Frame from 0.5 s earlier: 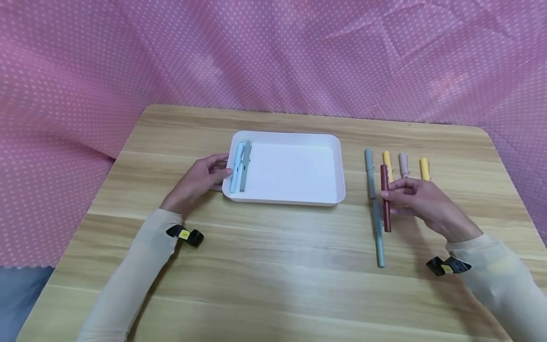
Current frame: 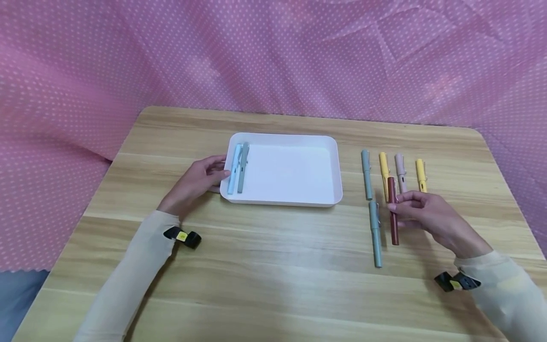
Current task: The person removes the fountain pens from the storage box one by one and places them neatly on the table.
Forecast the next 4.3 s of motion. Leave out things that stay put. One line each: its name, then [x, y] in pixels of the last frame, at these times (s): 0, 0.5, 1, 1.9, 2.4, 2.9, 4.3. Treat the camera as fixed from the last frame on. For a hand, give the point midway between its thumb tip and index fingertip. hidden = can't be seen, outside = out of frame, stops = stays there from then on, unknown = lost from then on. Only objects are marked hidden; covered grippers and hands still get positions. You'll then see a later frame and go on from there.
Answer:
dark red fountain pen: [393, 211] [399, 225] [399, 237] [394, 240] [394, 241] [394, 243] [409, 234]
right hand: [388, 204] [393, 216] [392, 229] [388, 233] [388, 232] [389, 232] [440, 206]

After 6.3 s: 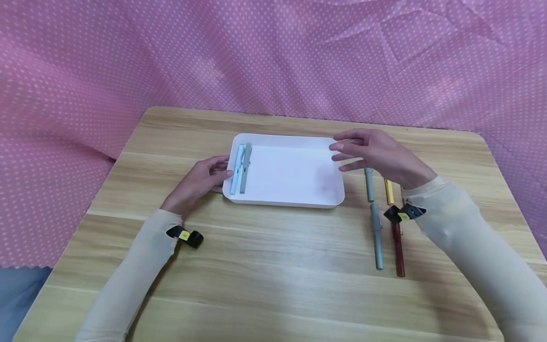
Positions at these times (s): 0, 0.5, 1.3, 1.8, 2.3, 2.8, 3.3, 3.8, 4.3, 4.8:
right hand: [332, 143] [304, 137] [264, 145] [251, 157] stops

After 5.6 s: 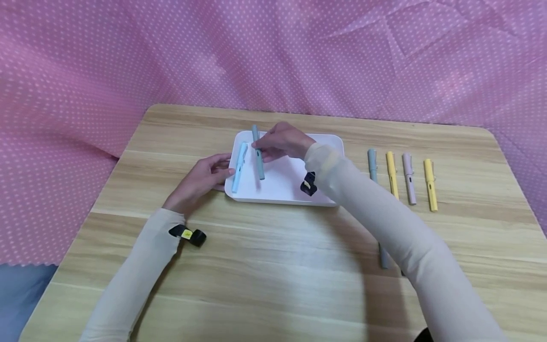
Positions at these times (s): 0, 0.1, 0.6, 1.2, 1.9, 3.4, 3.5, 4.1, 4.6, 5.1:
gray-green fountain pen: [258, 152] [259, 152] [269, 144] [287, 143] [315, 142] [420, 194] [423, 201] [435, 225] [436, 244] [428, 244]
right hand: [251, 148] [252, 147] [261, 138] [280, 134] [308, 133] [414, 184] [417, 189] [427, 215] [427, 233] [420, 235]

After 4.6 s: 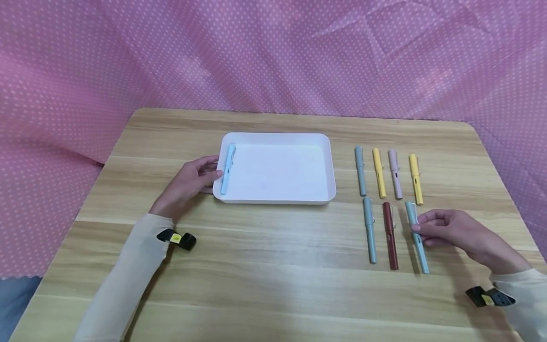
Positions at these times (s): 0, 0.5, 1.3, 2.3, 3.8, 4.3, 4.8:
gray-green fountain pen: [418, 237] [410, 238] stops
right hand: [411, 227] [405, 229] [402, 229] [426, 210] [362, 145] [316, 134] [282, 134]

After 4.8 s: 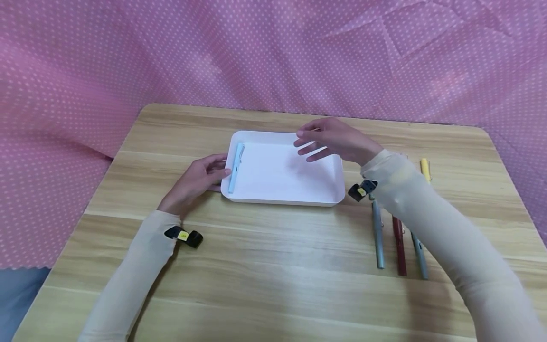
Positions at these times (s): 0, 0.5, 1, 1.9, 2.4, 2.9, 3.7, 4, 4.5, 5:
right hand: [294, 134] [268, 146] [248, 154] [235, 159] [234, 162] [233, 162] [232, 164] [232, 166] [233, 166] [235, 158]

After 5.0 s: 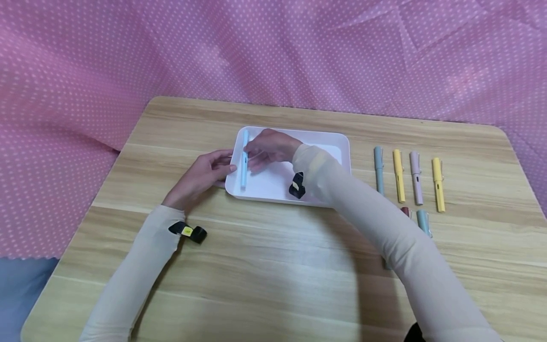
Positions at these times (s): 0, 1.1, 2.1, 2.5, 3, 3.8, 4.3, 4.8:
light blue fountain pen: [244, 159] [269, 137] [337, 137] [388, 145] [430, 176] [458, 226] [458, 241] hidden
right hand: [241, 154] [264, 134] [332, 133] [381, 141] [428, 170] [456, 222] [456, 234] unknown

